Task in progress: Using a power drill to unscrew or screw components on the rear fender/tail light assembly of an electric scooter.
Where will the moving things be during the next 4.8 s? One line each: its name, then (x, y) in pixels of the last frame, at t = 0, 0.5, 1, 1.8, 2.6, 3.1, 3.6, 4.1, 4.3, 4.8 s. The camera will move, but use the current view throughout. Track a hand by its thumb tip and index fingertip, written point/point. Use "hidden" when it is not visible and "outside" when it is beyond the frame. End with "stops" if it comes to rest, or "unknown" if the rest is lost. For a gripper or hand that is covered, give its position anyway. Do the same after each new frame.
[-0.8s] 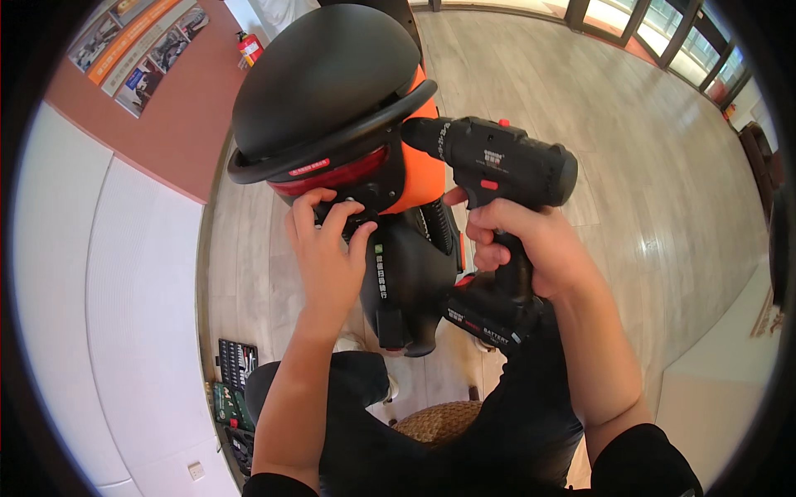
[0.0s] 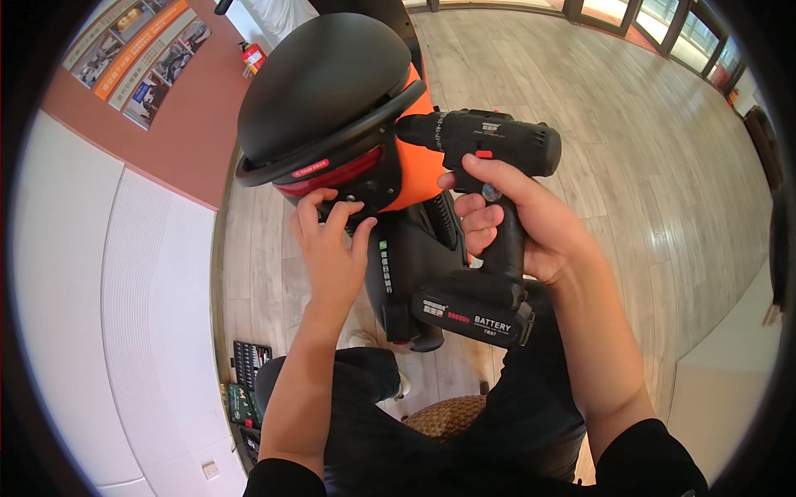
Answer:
right hand: (474, 159)/(462, 184) (470, 165)/(462, 184) (482, 161)/(474, 176) (471, 168)/(460, 182) (477, 174)/(471, 185) (477, 178)/(468, 187) unknown

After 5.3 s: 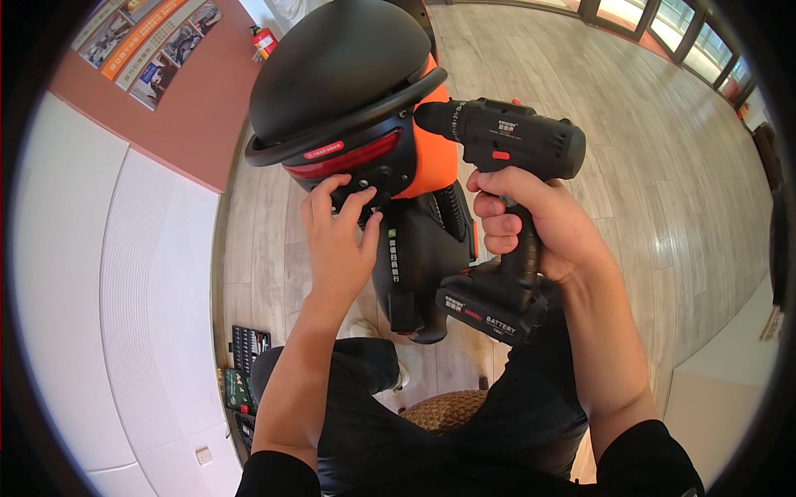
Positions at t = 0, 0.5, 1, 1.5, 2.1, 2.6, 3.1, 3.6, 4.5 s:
black cordless power drill: (505, 178) (506, 179) (529, 177) (529, 181) (536, 178) (509, 180) stops
left hand: (372, 218)/(371, 193) (372, 218)/(371, 193) (376, 212)/(367, 182) (405, 155)/(390, 120) (397, 119)/(397, 106) (383, 175)/(370, 169) (358, 228)/(357, 201) (340, 225)/(325, 209) unknown
right hand: (487, 179)/(485, 184) (488, 182)/(488, 186) (514, 179)/(502, 181) (513, 180)/(503, 183) (522, 173)/(513, 176) (493, 181)/(476, 183) (492, 188)/(480, 189) (492, 192)/(481, 192) (488, 182)/(488, 188)

